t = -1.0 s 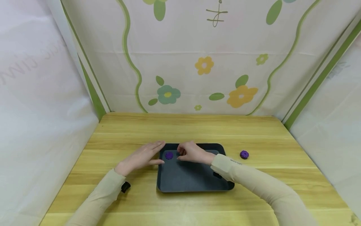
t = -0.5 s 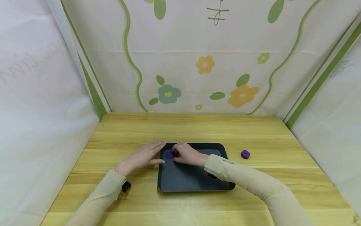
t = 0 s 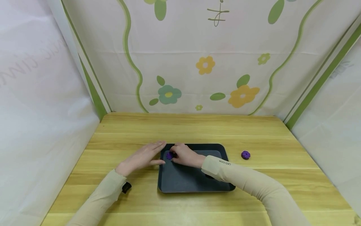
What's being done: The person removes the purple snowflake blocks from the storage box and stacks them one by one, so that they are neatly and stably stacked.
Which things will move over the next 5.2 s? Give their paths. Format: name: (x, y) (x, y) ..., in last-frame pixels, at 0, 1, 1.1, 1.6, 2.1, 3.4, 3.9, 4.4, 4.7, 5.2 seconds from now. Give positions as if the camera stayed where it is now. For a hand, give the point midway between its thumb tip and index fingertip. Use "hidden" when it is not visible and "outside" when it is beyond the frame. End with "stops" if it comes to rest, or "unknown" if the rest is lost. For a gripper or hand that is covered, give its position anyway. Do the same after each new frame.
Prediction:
purple snowflake block: (170, 156) (167, 166) (167, 166) (166, 166) (166, 166) (184, 160) (197, 155) (209, 152) (217, 150) (233, 148)
right hand: (170, 157) (172, 161) (171, 162) (168, 167) (168, 167) (185, 161) (199, 158) (213, 156) (221, 154) (237, 152)

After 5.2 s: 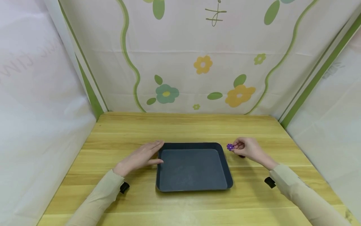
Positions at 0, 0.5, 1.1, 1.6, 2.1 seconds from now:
purple snowflake block: (230, 147) (240, 147) (244, 151) (242, 151) hidden
right hand: (235, 150) (244, 150) (248, 154) (247, 155) unknown

